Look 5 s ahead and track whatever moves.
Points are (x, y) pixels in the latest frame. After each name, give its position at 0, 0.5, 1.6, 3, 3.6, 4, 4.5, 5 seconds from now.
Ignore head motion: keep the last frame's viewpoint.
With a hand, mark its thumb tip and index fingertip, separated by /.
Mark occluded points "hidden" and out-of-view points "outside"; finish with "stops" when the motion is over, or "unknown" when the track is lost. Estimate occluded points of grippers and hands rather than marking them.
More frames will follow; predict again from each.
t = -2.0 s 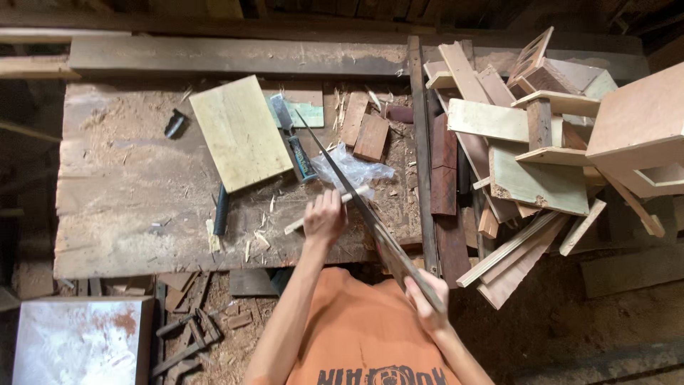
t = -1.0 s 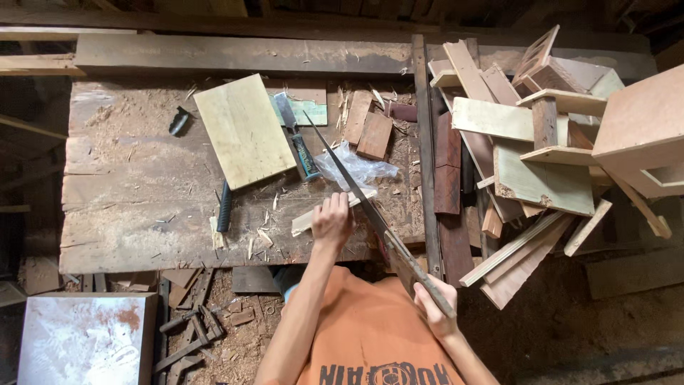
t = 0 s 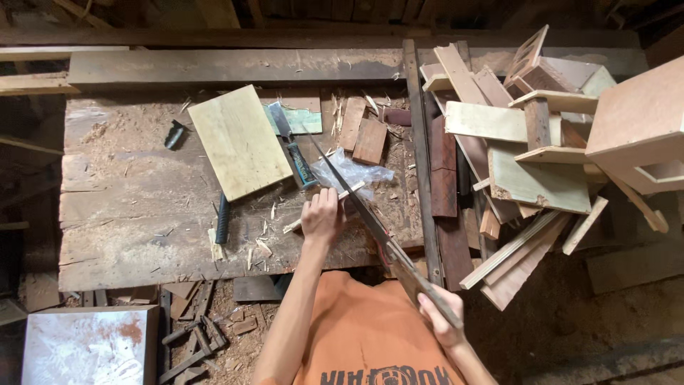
hand saw with wooden handle: (385, 241) (381, 244) (379, 241) (373, 230) (382, 243) (372, 229) (380, 239) (373, 227)
right hand: (423, 295)/(414, 292) (419, 298)/(414, 303) (418, 301)/(418, 310) (409, 283)/(407, 291) (421, 298)/(424, 311) (405, 283)/(405, 292) (411, 293)/(407, 298) (406, 283)/(402, 289)

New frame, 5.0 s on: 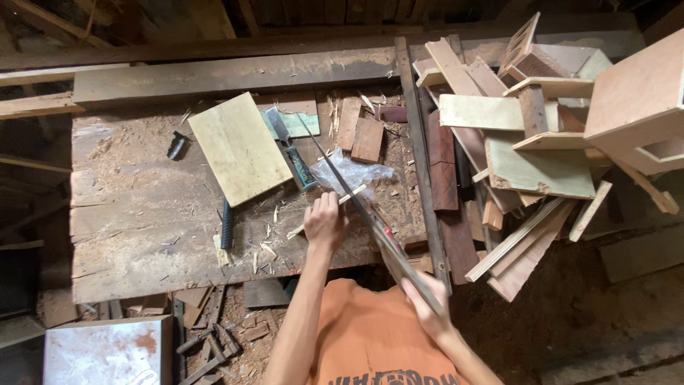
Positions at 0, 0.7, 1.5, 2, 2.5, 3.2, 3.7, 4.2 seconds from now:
hand saw with wooden handle: (374, 228) (375, 236) (376, 229) (379, 235) (375, 230) (396, 257) (392, 257) (383, 249)
right hand: (408, 283)/(405, 289) (413, 289)/(410, 295) (410, 281)/(408, 289) (411, 285)/(409, 291) (413, 280)/(410, 283) (439, 317)/(433, 319) (438, 317)/(432, 319) (427, 311)/(426, 317)

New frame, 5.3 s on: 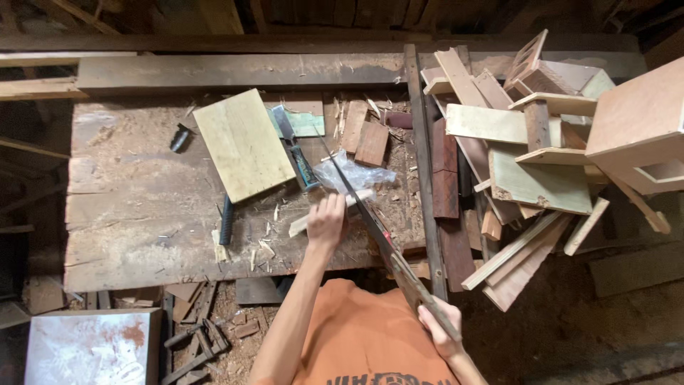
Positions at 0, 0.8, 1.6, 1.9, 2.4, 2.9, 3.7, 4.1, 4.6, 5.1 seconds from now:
hand saw with wooden handle: (388, 250) (368, 216) (380, 240) (373, 218) (369, 215) (367, 215) (386, 247) (377, 233) (382, 250) (377, 232)
small thin plywood piece: (330, 213) (331, 219) (324, 209) (334, 215) (325, 210) (324, 209) (334, 221) (323, 212) (316, 210) (328, 217)
right hand: (422, 306)/(420, 313) (398, 271)/(395, 275) (420, 301)/(421, 315) (409, 277)/(406, 283) (401, 272)/(405, 284) (400, 271)/(403, 284) (418, 299)/(417, 310) (413, 288)/(413, 299) (425, 308)/(425, 319) (414, 288)/(414, 298)

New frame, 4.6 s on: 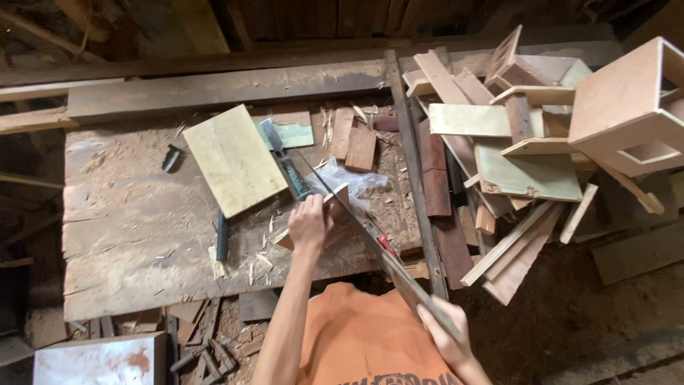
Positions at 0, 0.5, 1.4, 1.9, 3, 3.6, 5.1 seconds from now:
hand saw with wooden handle: (377, 252) (371, 234) (371, 232) (371, 229) (362, 219) (362, 224) (367, 223)
small thin plywood piece: (311, 217) (323, 223) (333, 231) (332, 228) (322, 219) (319, 220) (328, 222)
left hand: (330, 201)/(322, 204) (336, 209)/(332, 214) (338, 217)/(340, 221) (339, 214)/(338, 214) (336, 204)/(331, 206) (338, 207)/(329, 212) (336, 208)/(336, 212)
right hand: (422, 308)/(423, 318) (410, 288)/(411, 298) (406, 281)/(407, 292) (402, 279)/(403, 289) (401, 274)/(406, 287) (402, 282)/(403, 290) (401, 275)/(403, 285)

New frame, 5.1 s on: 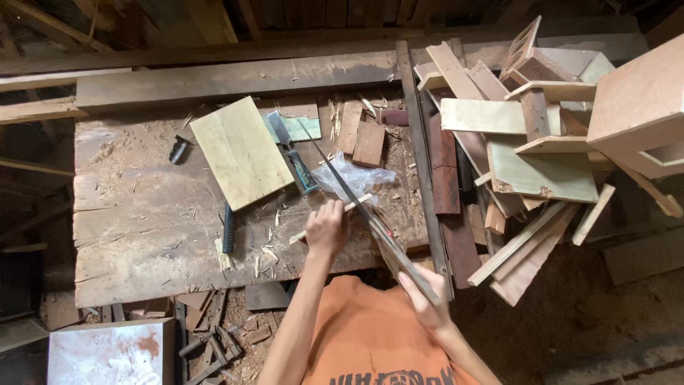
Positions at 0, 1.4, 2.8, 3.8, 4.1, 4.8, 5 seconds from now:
hand saw with wooden handle: (370, 221) (377, 237) (382, 246) (389, 256) (360, 217) (370, 243) (385, 258)
small thin plywood piece: (330, 219) (322, 216) (323, 218) (319, 216) stops
left hand: (338, 206)/(338, 209) (338, 203)/(331, 206) (341, 201)/(331, 208) (333, 197)/(326, 204) (340, 205)/(330, 207) (326, 203)/(322, 202) (331, 202)/(326, 204)
right hand: (403, 275)/(405, 284) (417, 292)/(417, 301) (423, 300)/(424, 312) (434, 316)/(425, 314) (398, 272)/(402, 284) (412, 299)/(410, 302) (433, 316)/(431, 326)

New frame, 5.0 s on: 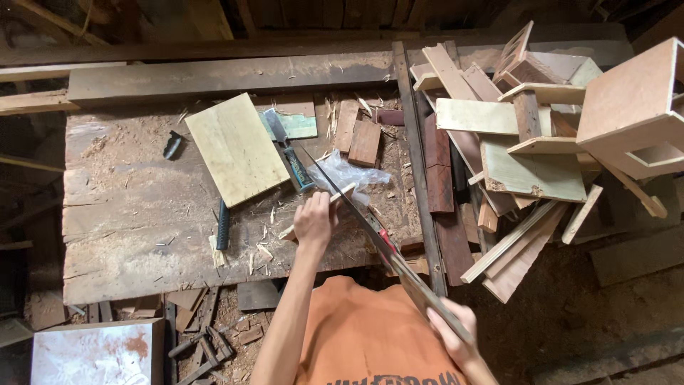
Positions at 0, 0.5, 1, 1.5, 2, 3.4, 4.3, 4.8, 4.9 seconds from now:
hand saw with wooden handle: (386, 253) (392, 256) (388, 250) (382, 250) (381, 242) (387, 248) (377, 238) (370, 227) (384, 242)
right hand: (432, 311)/(431, 321) (436, 313)/(429, 316) (430, 310)/(428, 315) (428, 309)/(426, 317) (424, 301)/(425, 311) (429, 306)/(430, 318) (422, 296)/(423, 307) (410, 281)/(408, 288) (421, 293)/(418, 300)

